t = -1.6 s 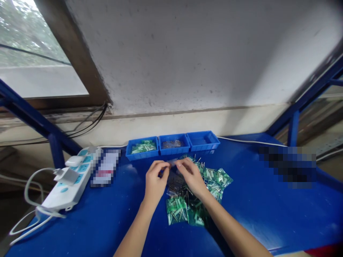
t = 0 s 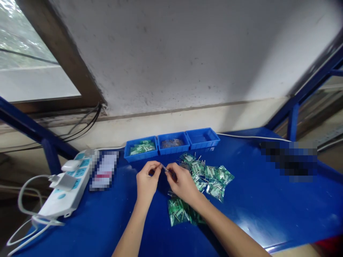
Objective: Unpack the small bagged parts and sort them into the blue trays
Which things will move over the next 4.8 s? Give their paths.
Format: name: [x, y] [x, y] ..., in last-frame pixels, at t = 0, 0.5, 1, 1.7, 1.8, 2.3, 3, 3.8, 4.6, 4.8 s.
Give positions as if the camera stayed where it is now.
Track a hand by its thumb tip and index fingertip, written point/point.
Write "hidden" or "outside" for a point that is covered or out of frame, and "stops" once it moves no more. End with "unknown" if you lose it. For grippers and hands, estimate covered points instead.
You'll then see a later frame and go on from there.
small gray translucent bag: [164, 170] [167, 169] [169, 170] [172, 172] [167, 171] [171, 165] [182, 139] hidden hidden hidden
small gray translucent bag: hidden hidden hidden hidden hidden hidden [173, 182] [169, 174] [173, 172] [176, 168]
left hand: [160, 167]/[159, 166] [164, 168]/[164, 166] [168, 170]/[169, 167] [170, 168]/[171, 173] [165, 164]/[169, 173] [165, 168]/[169, 167] [172, 181]/[171, 178] [167, 172]/[167, 177] [166, 171]/[170, 173] [166, 170]/[170, 170]
right hand: [168, 173]/[165, 172] [171, 170]/[167, 168] [173, 169]/[169, 169] [175, 167]/[170, 165] [173, 169]/[166, 164] [174, 163]/[169, 167] [190, 151]/[188, 143] [175, 174]/[174, 175] [177, 164]/[174, 171] [180, 164]/[181, 164]

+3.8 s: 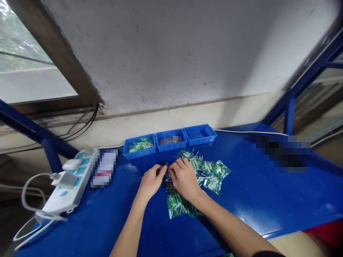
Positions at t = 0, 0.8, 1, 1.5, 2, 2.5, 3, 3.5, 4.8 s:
small gray translucent bag: [167, 170] [171, 167] [173, 163] [182, 132] hidden hidden hidden hidden hidden
small gray translucent bag: hidden hidden hidden [171, 180] [172, 166] [171, 164] [175, 164] [199, 124] hidden
small gray translucent bag: hidden hidden hidden hidden hidden hidden hidden [168, 181] [166, 162]
left hand: [165, 168]/[166, 172] [164, 166]/[168, 168] [163, 165]/[168, 165] [170, 183]/[168, 179] [164, 166]/[169, 168] [165, 163]/[169, 166] [169, 168]/[173, 166] [167, 176]/[171, 172] [158, 159]/[164, 162]
right hand: [173, 169]/[172, 171] [174, 159]/[171, 166] [177, 159]/[178, 159] [185, 153]/[187, 144] [176, 157]/[175, 165] [175, 167]/[172, 168] [177, 158]/[175, 163] [202, 136]/[195, 128] [176, 164]/[168, 162]

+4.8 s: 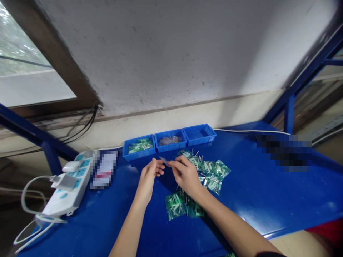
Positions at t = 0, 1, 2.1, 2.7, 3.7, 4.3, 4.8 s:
small gray translucent bag: [166, 163] [256, 114] hidden hidden hidden hidden hidden
small green bag of parts: hidden hidden [185, 172] [177, 173] [174, 133] hidden hidden
left hand: [157, 160]/[164, 163] [177, 176]/[179, 169] [177, 172]/[179, 173] [167, 173]/[172, 183] [190, 212]/[186, 193] [168, 182]/[171, 182] [164, 179]/[165, 182]
right hand: [175, 165]/[167, 163] [243, 131]/[246, 119] [189, 155]/[184, 160] [183, 175]/[183, 177] [172, 144]/[170, 141] [178, 171]/[175, 168] [174, 181]/[169, 177]

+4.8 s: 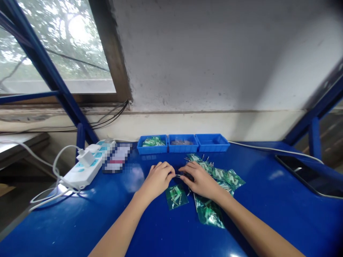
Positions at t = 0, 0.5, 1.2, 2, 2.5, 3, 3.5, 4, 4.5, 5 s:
thin metal pin: [178, 176] [181, 170] [250, 142] hidden hidden hidden hidden hidden hidden hidden
thin metal pin: hidden hidden hidden [178, 168] [181, 168] [207, 147] hidden hidden hidden hidden
left hand: [174, 173]/[173, 177] [178, 170]/[178, 172] [176, 179]/[178, 179] [174, 166]/[176, 170] [176, 168]/[178, 170] [181, 178]/[189, 177] [181, 178]/[182, 180] [176, 170]/[181, 169] [175, 167]/[179, 167] [173, 166]/[177, 165]
right hand: [183, 176]/[179, 172] [185, 170]/[183, 172] [255, 148]/[246, 144] [185, 170]/[181, 168] [184, 169]/[183, 171] [208, 150]/[206, 152] [188, 169]/[185, 165] [186, 170]/[187, 174] [185, 171]/[188, 178] [184, 169]/[182, 172]

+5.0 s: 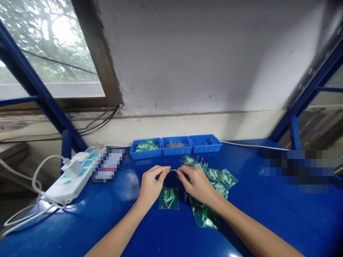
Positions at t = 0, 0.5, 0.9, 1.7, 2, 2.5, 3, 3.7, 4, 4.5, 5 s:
thin metal pin: [174, 170] [174, 172] [173, 171] [208, 133] hidden hidden hidden hidden hidden hidden hidden
thin metal pin: hidden hidden hidden hidden hidden hidden hidden hidden hidden [189, 223] [186, 208]
left hand: [167, 170]/[172, 169] [168, 170]/[172, 170] [168, 170]/[171, 169] [168, 180]/[173, 187] [170, 185]/[175, 191] [163, 179]/[172, 182] [176, 182]/[178, 177] [175, 182]/[177, 179] [178, 183]/[179, 182] [185, 222]/[191, 218] [188, 211]/[185, 215]
right hand: [179, 173]/[177, 176] [180, 173]/[178, 175] [179, 172]/[182, 181] [211, 141]/[211, 138] [197, 163]/[195, 159] [192, 182]/[192, 182] [189, 176]/[188, 180] [188, 175]/[188, 178] [184, 175]/[179, 175] [181, 177]/[175, 172] [180, 180]/[175, 178]

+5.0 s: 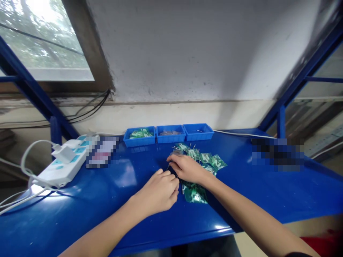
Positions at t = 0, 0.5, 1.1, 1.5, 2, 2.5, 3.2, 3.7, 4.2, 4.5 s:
thin metal pin: [176, 188] [174, 179] [168, 161] [169, 163] [167, 159] [167, 157] hidden hidden hidden hidden
thin metal pin: hidden hidden hidden hidden hidden hidden hidden [167, 156] [189, 131] hidden
square green bag of parts: [162, 181] [162, 181] [162, 181] [162, 181] [162, 181] [162, 181] [162, 181] [162, 181] [162, 181] [158, 169]
left hand: [178, 190]/[175, 194] [171, 174]/[170, 177] [165, 164]/[164, 166] [166, 163]/[167, 165] [161, 158]/[162, 161] [161, 158]/[162, 165] [163, 163]/[165, 166] [160, 157]/[163, 157] [163, 173]/[163, 168] [160, 170]/[158, 166]
right hand: [172, 164]/[167, 162] [173, 159]/[172, 162] [172, 157]/[176, 164] [173, 158]/[176, 164] [173, 156]/[175, 164] [175, 157]/[174, 159] [169, 161]/[167, 158] [172, 156]/[171, 157] [193, 131]/[191, 131] [185, 145]/[186, 144]

